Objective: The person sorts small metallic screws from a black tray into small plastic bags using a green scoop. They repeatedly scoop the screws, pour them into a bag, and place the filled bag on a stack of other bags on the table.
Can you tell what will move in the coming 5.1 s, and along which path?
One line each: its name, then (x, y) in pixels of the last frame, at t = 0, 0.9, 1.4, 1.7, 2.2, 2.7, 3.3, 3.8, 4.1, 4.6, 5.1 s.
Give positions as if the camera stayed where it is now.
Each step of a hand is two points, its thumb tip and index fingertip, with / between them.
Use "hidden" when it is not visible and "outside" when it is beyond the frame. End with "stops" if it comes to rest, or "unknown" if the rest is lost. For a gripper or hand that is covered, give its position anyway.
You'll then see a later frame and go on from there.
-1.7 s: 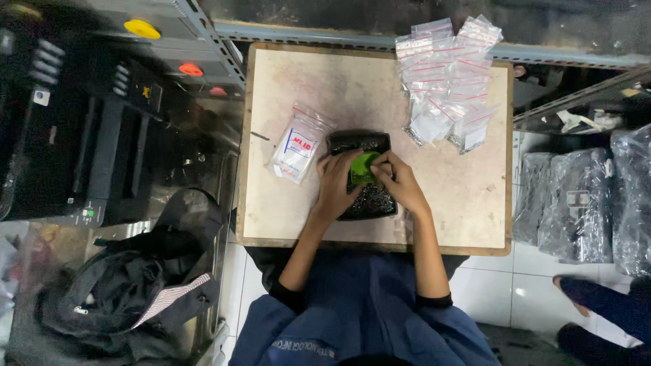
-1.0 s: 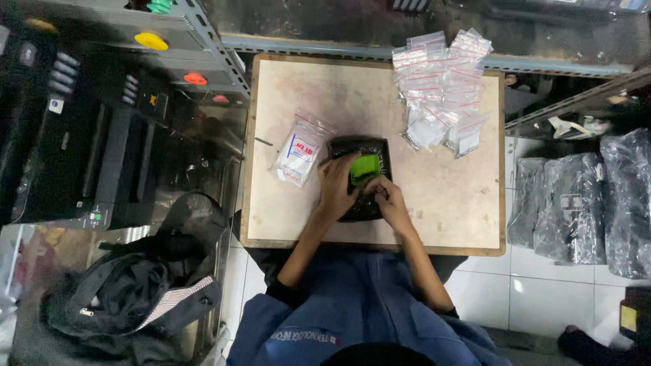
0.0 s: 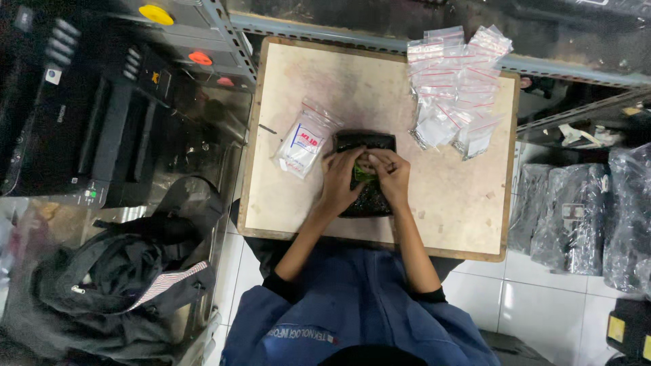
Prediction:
right hand: (369, 157)/(368, 151) (370, 156)/(368, 150) (373, 157)/(370, 151) (375, 155)/(372, 150) (365, 202)/(362, 189) (376, 184)/(370, 178) (375, 161)/(378, 158) (375, 163)/(377, 164) (373, 163)/(374, 165) (370, 163)/(369, 162) (370, 165)/(387, 146)

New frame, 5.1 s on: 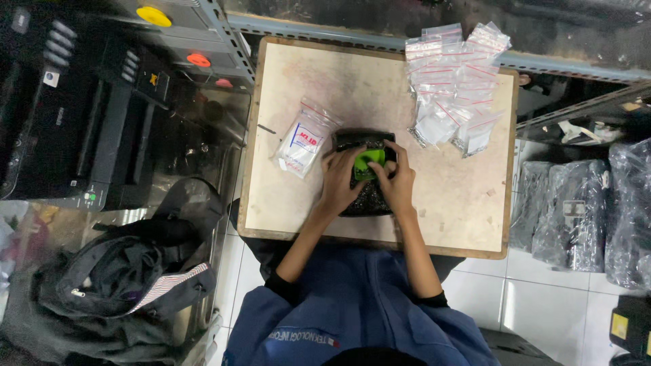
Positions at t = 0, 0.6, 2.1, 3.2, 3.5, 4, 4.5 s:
right hand: (370, 164)/(386, 144) (359, 192)/(364, 192) (369, 185)/(370, 176) (378, 160)/(381, 154) (378, 159)/(381, 154) (376, 158)/(380, 152) (380, 157)/(385, 150)

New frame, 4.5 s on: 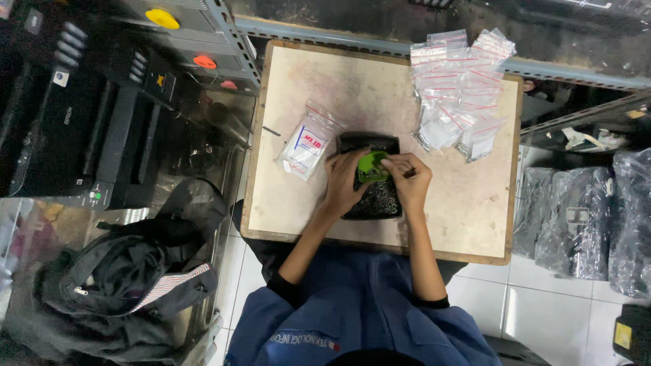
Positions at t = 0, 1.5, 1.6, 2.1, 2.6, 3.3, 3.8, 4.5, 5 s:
pack of zip bags with red and blue label: (309, 141) (309, 141) (309, 141) (309, 141) (309, 141) (309, 141) (311, 138) (316, 149) (319, 151)
left hand: (372, 180)/(370, 150) (372, 182)/(370, 151) (372, 183)/(370, 151) (371, 181)/(369, 150) (371, 183)/(369, 151) (345, 152)/(316, 130) (332, 158)/(305, 118) (340, 161)/(310, 132) (337, 159)/(315, 133)
right hand: (384, 160)/(390, 154) (366, 209)/(363, 199) (369, 206)/(364, 198) (382, 198)/(380, 188) (388, 181)/(389, 172) (370, 191)/(383, 147) (376, 176)/(385, 153) (337, 144)/(335, 134) (343, 141)/(346, 133)

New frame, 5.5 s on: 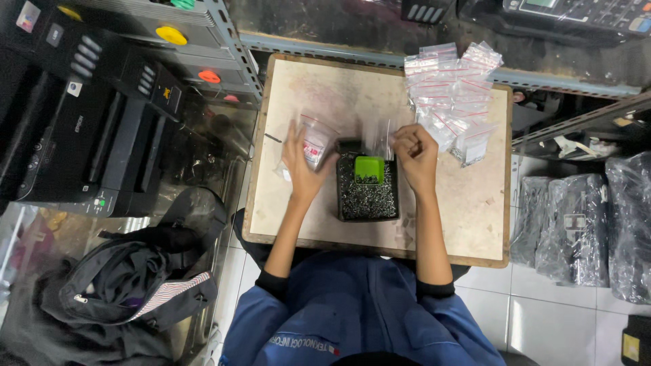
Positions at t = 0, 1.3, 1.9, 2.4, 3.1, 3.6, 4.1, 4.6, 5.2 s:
green square scoop: (369, 170) (369, 170) (374, 167) (392, 156) (380, 159) stops
small clear zip bag: (377, 137) (378, 193) (362, 188) (371, 171) (371, 174) (370, 176) (368, 168) (372, 184) (377, 182)
left hand: (339, 153)/(306, 126) (388, 188)/(383, 179) (380, 179)/(367, 168) (382, 162)/(378, 158) (381, 167)/(376, 153) (380, 170)/(375, 155) (372, 169)/(373, 143) (367, 174)/(373, 160) (368, 176)/(367, 181)
right hand: (392, 143)/(396, 135) (391, 192)/(391, 187) (371, 187)/(381, 155) (390, 175)/(408, 142) (385, 174)/(372, 158) (386, 176)/(370, 166) (376, 177)/(397, 148) (381, 182)/(383, 178) (389, 178)/(389, 179)

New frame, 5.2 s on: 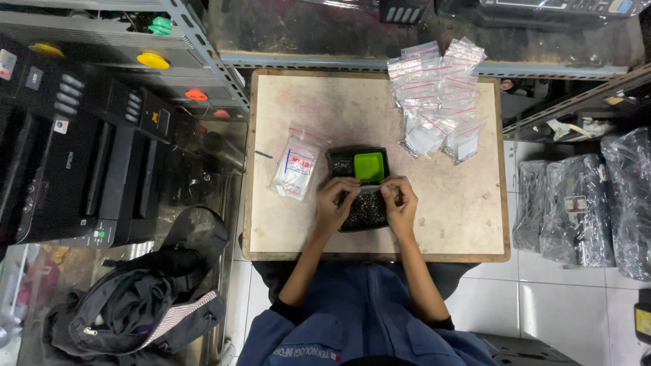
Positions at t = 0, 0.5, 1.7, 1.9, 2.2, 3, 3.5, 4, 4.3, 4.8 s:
small clear zip bag: (369, 191) (368, 194) (370, 187) (370, 188) (373, 188) (380, 194) (430, 200) (463, 152) stops
left hand: (359, 186)/(359, 192) (366, 192)/(366, 190) (357, 183)/(358, 184) (357, 183)/(357, 183) (367, 183)/(366, 183) (381, 190)/(382, 191) (362, 179)/(376, 180) (365, 178)/(377, 183) (366, 178)/(378, 184) (370, 177)/(380, 184)
right hand: (382, 185)/(381, 186) (374, 191)/(376, 191) (389, 183)/(388, 180) (386, 184)/(386, 182) (387, 182)/(387, 179) (382, 192)/(387, 194) (455, 187)/(449, 198) (448, 154)/(467, 149) (397, 140)/(445, 123) (403, 120)/(448, 103)

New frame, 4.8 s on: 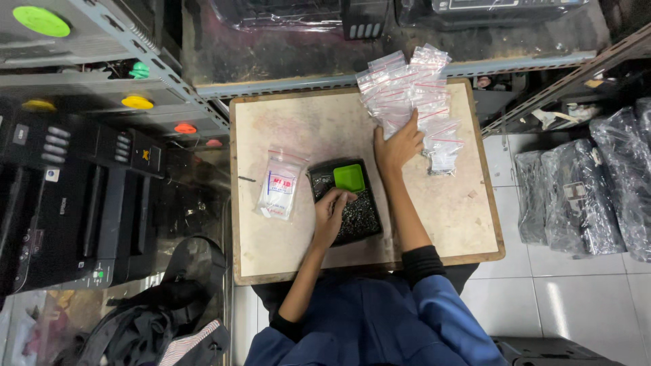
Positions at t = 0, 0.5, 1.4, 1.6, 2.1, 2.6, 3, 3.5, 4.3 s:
green square scoop: (349, 179) (349, 179) (349, 179) (351, 185) (349, 188) (320, 174) (315, 188) (316, 191) (348, 199)
left hand: (344, 191)/(356, 197) (343, 188)/(356, 194) (347, 188)/(334, 166) (357, 203)/(344, 165) (354, 192)/(349, 166) (304, 169)/(305, 159) (334, 200)/(301, 173) (328, 203)/(302, 178) (352, 212)/(338, 181)
right hand: (378, 130)/(417, 109) (402, 156)/(460, 146) (328, 235)/(327, 223) (331, 238)/(326, 222) (332, 234)/(332, 229) (345, 192)/(346, 207) (354, 195)/(346, 192) (345, 206)/(338, 190) (349, 181)/(346, 177)

